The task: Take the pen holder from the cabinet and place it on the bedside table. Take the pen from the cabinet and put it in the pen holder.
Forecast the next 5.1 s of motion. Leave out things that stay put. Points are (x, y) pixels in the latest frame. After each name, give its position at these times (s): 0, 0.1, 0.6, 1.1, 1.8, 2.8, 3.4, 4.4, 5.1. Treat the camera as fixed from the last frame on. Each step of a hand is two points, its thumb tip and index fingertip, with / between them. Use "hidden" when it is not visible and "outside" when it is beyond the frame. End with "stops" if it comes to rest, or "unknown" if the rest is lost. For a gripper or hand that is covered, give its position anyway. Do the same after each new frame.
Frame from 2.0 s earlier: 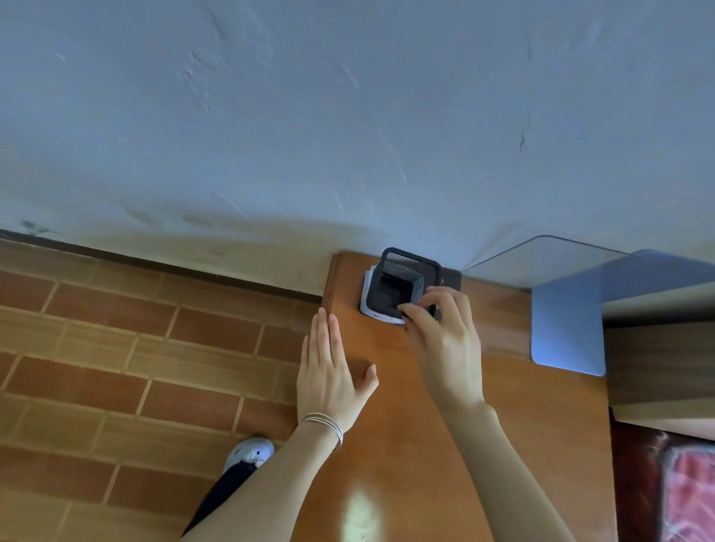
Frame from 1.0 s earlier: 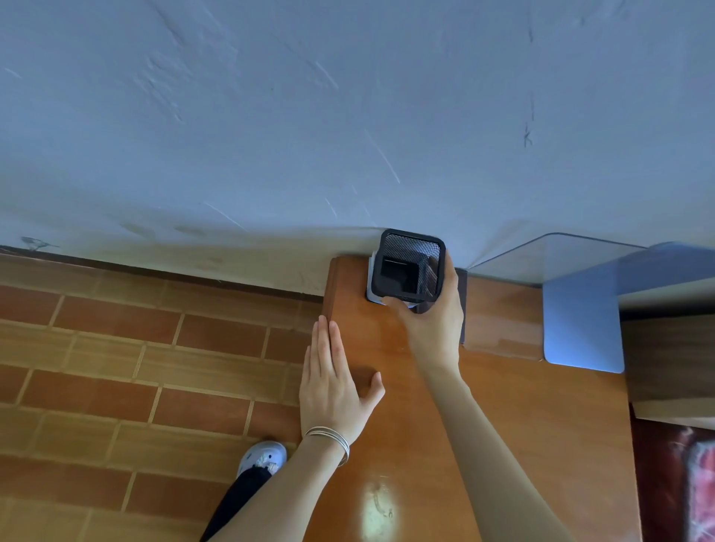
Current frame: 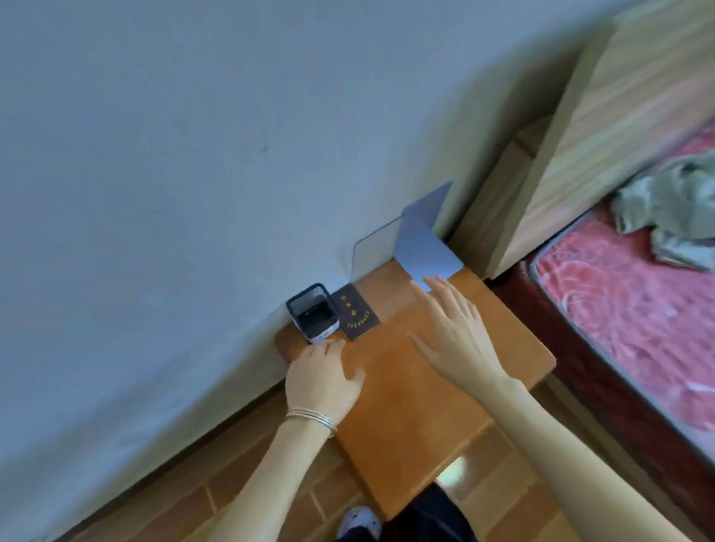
left hand: (359, 358)/(342, 332) (397, 351)/(381, 318) unknown
right hand: (412, 337)/(415, 284) (467, 344)/(477, 287) unknown

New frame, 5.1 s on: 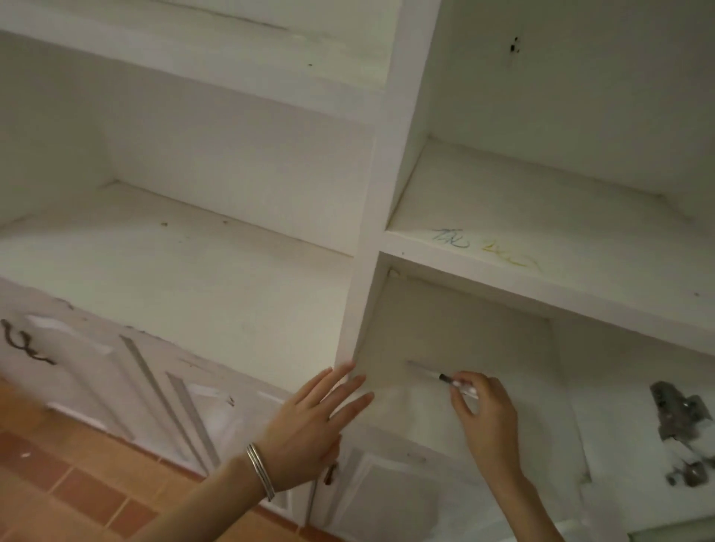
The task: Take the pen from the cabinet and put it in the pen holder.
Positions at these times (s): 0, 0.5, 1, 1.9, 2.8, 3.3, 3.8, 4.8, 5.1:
clear pen with black band: (444, 378) (222, 532) hidden hidden hidden hidden hidden hidden hidden
left hand: (328, 445)/(365, 394) outside/(56, 530) unknown
right hand: (452, 393)/(454, 382) outside/(223, 541) unknown

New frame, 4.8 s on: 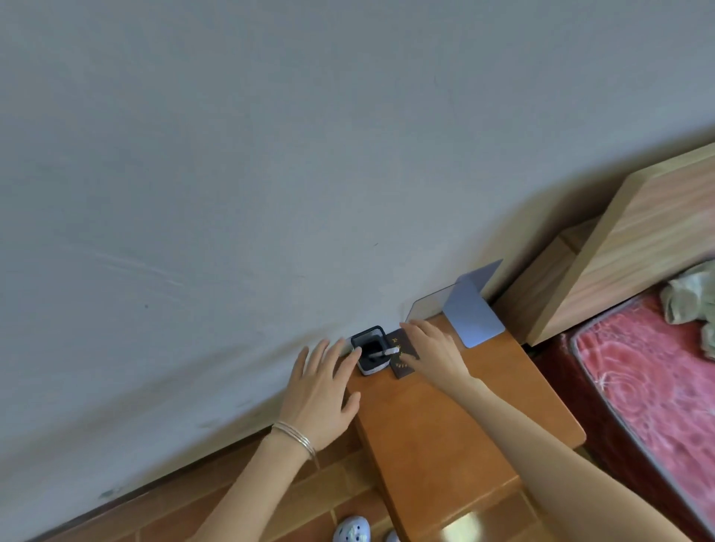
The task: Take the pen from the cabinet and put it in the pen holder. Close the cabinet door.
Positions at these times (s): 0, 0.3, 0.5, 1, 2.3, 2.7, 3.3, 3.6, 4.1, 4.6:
left hand: (355, 393)/(351, 362) (433, 338)/(427, 289) (540, 379)/(529, 311) outside unknown
right hand: (403, 352)/(402, 321) (490, 358)/(486, 300) (599, 407)/(616, 330) outside unknown

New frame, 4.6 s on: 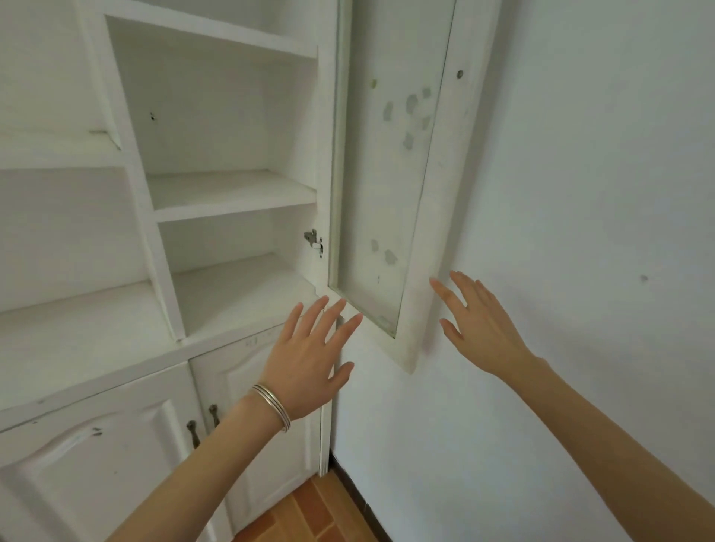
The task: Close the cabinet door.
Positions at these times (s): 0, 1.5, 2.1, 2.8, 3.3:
white glass cabinet door with cartoon stickers: (397, 140) (295, 151) (243, 134) (240, 134) (238, 131)
left hand: (351, 362)/(350, 323) (232, 320)/(211, 293) (140, 291)/(126, 268) (141, 274)/(129, 253) (136, 272)/(123, 253)
right hand: (446, 321)/(439, 279) (283, 294)/(270, 260) (197, 267)/(175, 232) (191, 256)/(164, 221) (162, 235)/(147, 217)

